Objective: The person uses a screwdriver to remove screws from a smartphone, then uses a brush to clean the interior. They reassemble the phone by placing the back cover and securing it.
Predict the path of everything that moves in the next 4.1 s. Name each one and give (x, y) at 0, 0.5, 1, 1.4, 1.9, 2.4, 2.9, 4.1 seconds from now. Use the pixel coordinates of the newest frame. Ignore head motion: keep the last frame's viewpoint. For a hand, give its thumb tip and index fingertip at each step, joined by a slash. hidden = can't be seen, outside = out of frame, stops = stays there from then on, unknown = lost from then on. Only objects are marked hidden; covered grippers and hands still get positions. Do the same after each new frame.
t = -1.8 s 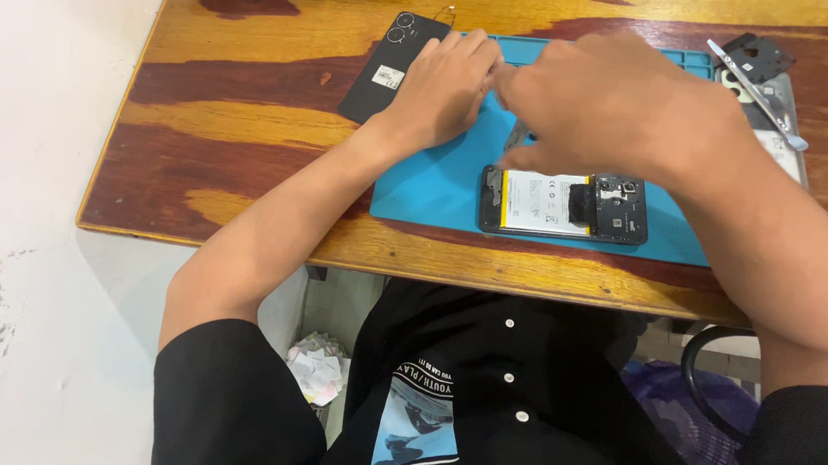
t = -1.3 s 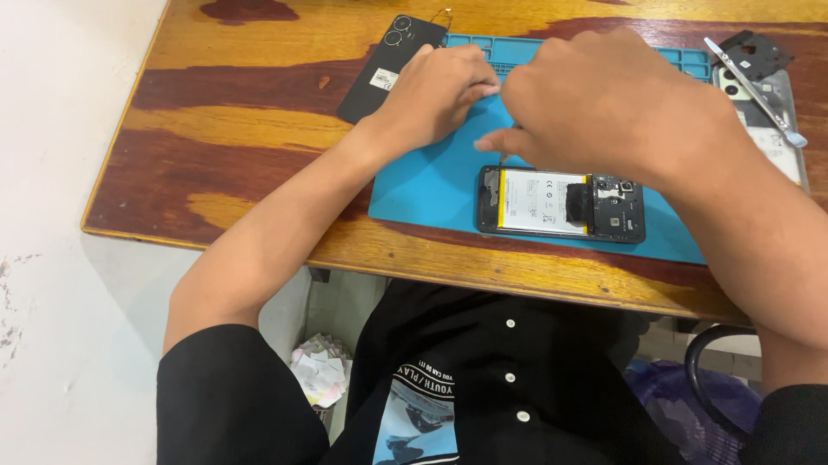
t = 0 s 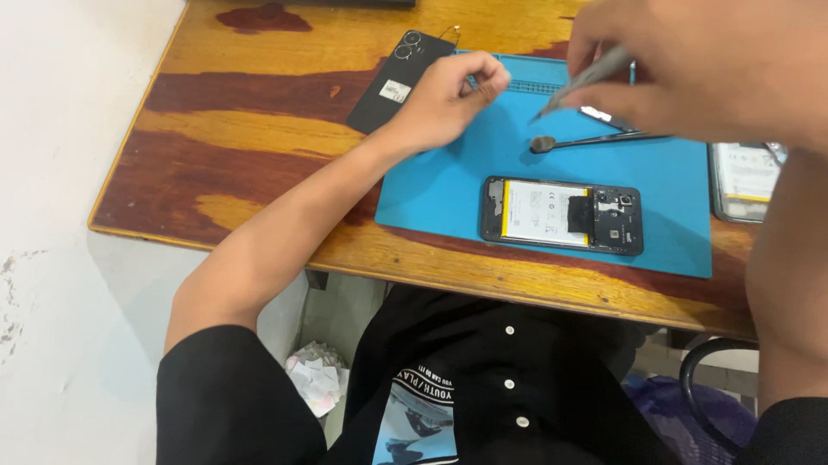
silver precision screwdriver: (593, 74) (575, 38) (574, 38) (575, 39) (579, 39) (575, 41) (596, 70) (514, 173)
left hand: (509, 82)/(499, 90) (495, 61)/(507, 83) (496, 60)/(505, 86) (497, 58)/(506, 84) (495, 58)/(508, 85) (497, 59)/(503, 90) (506, 107)/(503, 130) (477, 219)/(492, 210)
right hand: (585, 105)/(600, 63) (565, 63)/(577, 20) (562, 63)/(575, 20) (561, 68)/(575, 22) (561, 72)/(578, 25) (569, 77)/(580, 31) (569, 109)/(581, 63) (523, 188)/(525, 176)

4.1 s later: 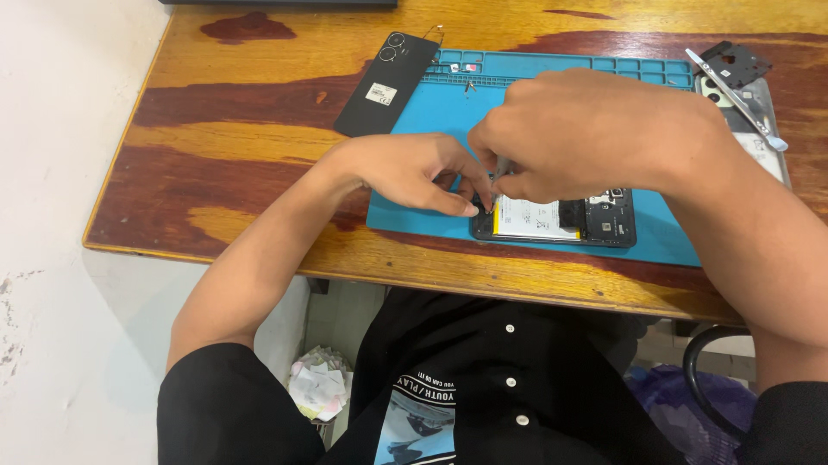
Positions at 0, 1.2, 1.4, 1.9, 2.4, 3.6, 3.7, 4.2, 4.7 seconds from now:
black smartphone with exposed battery: (554, 217) (554, 223) (554, 224) (489, 235) (536, 221) (532, 223) (525, 231) (519, 225) (505, 235)
silver precision screwdriver: (502, 168) (498, 180) (503, 183) (508, 186) (513, 189) hidden hidden hidden hidden
left hand: (469, 216)/(484, 207) (472, 215)/(485, 209) (472, 219)/(486, 206) (487, 200)/(491, 189) (507, 205)/(502, 158) (493, 226)/(487, 164) (514, 228)/(494, 180) (494, 231)/(477, 169) (485, 194)/(475, 153)
right hand: (511, 183)/(514, 171) (502, 192)/(531, 176) (509, 198)/(516, 179) (484, 189)/(518, 157) (578, 187)/(591, 182) (565, 179)/(568, 175) (529, 198)/(556, 186) (537, 187)/(552, 181) (537, 220)/(526, 210)

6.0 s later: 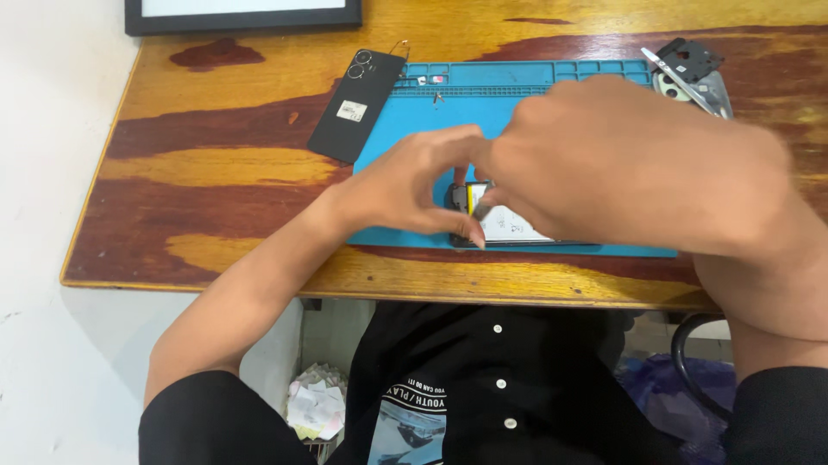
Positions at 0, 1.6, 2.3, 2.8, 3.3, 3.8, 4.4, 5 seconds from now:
black smartphone with exposed battery: (515, 223) (530, 211) (462, 144) (442, 132) (456, 137) (481, 134) (475, 129) (456, 137)
silver precision screwdriver: (483, 207) (758, 114) (807, 98) (797, 114) (786, 133) (822, 6) outside (531, 94)
left hand: (487, 242)/(490, 178) (543, 258)/(501, 172) (476, 135)/(489, 112) (441, 143)/(477, 95) (462, 163)/(485, 99) (495, 154)/(484, 92) (462, 86)/(480, 107) (450, 80)/(468, 114)
right hand: (512, 200)/(537, 163) (827, 97)/(824, 60) outside unknown

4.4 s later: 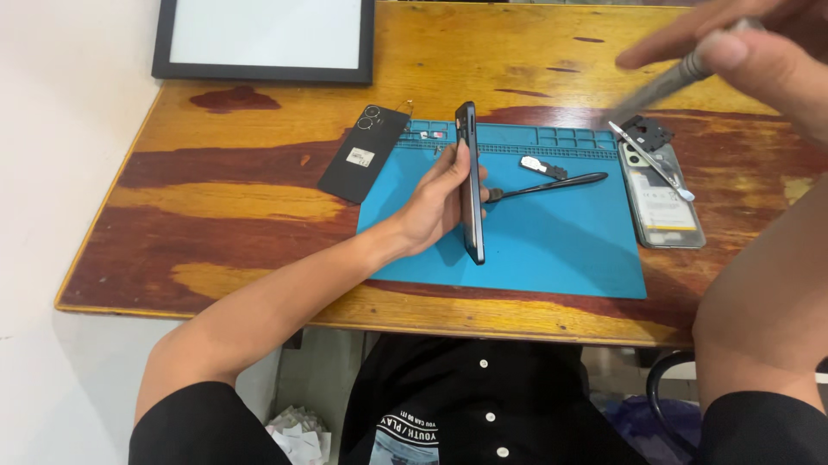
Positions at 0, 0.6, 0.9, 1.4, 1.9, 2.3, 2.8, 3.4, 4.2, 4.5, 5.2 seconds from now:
black smartphone with exposed battery: (471, 182) (455, 188) (433, 163) (409, 154) (429, 179) (430, 183) (425, 172) (413, 159) (409, 152) (414, 156) (420, 161)
silver precision screwdriver: (679, 78) (521, 159) (484, 178) (502, 175) stops
black cleaning brush: (547, 186) (547, 186) (547, 186) (524, 192) (529, 178) (537, 168) (588, 125) (592, 137) (602, 131) (574, 146) (594, 127)
left hand: (462, 146)/(475, 163) (453, 142)/(465, 170) (416, 112)/(437, 142) (409, 90)/(421, 142) (453, 126)/(441, 170) (450, 126)/(440, 172) (436, 115)/(432, 161) (414, 102)/(418, 151) (408, 98)/(415, 146) (417, 101)/(423, 148) (427, 107)/(428, 153)
right hand: (687, 61)/(650, 78) (503, 170)/(500, 160) (493, 189)/(479, 169) (526, 193)/(521, 180) (540, 182)/(531, 172) (542, 174)/(534, 165) (571, 182)/(590, 132) (590, 155)/(587, 140) (602, 141)/(598, 126) (578, 144)/(572, 132) (596, 128)/(593, 114)

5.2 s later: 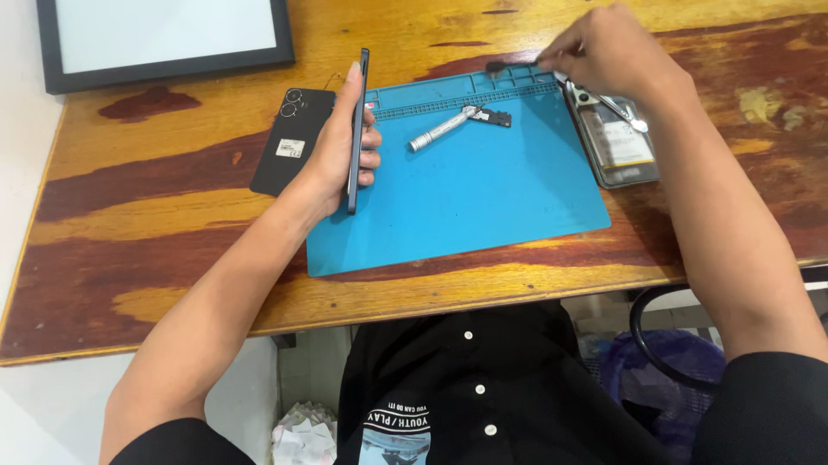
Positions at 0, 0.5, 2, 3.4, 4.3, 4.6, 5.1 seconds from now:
black smartphone with exposed battery: (357, 132) (361, 135) (370, 139) stops
black cleaning brush: (538, 62) (539, 59) (522, 70) (526, 77) (530, 46) (524, 56) (522, 68)
left hand: (349, 69)/(367, 121) (356, 74)/(370, 124) (371, 81)/(376, 131) stops
right hand: (542, 63)/(537, 49) (545, 61)/(542, 54) (521, 79)/(515, 61) (525, 70)/(525, 59) (532, 55)/(533, 51) (527, 62)/(529, 55) (521, 66)/(521, 61)

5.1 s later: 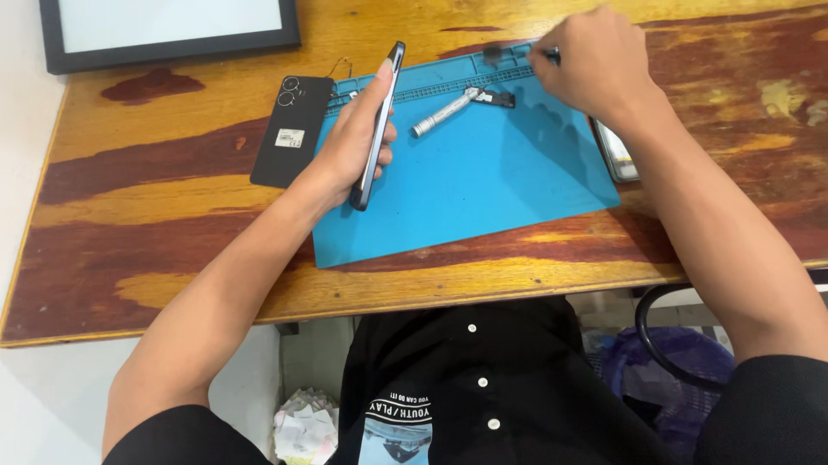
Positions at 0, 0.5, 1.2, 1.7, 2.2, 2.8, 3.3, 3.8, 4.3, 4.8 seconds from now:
black smartphone with exposed battery: (379, 127) (381, 126) (382, 128) (380, 130) (380, 131) (392, 146) (397, 148) stops
black cleaning brush: (536, 53) (547, 56) (547, 56) (516, 56) (519, 63) (547, 48) (562, 61) (569, 29) (575, 61) (579, 12)
left hand: (381, 67)/(389, 118) (382, 71)/(395, 107) (384, 74)/(396, 116) (387, 71)/(395, 119) (386, 71)/(393, 120) (408, 92)/(401, 135) (411, 93)/(403, 137) (413, 95)/(402, 139) (411, 97)/(406, 141) (403, 94)/(407, 138)
right hand: (534, 50)/(535, 45) (548, 56)/(549, 46) (546, 56)/(548, 47) (503, 47)/(507, 42) (501, 67)/(500, 49) (545, 54)/(551, 47) (566, 53)/(577, 42) (558, 47)/(577, 34) (581, 55)/(592, 41) (579, 29)/(594, 12)

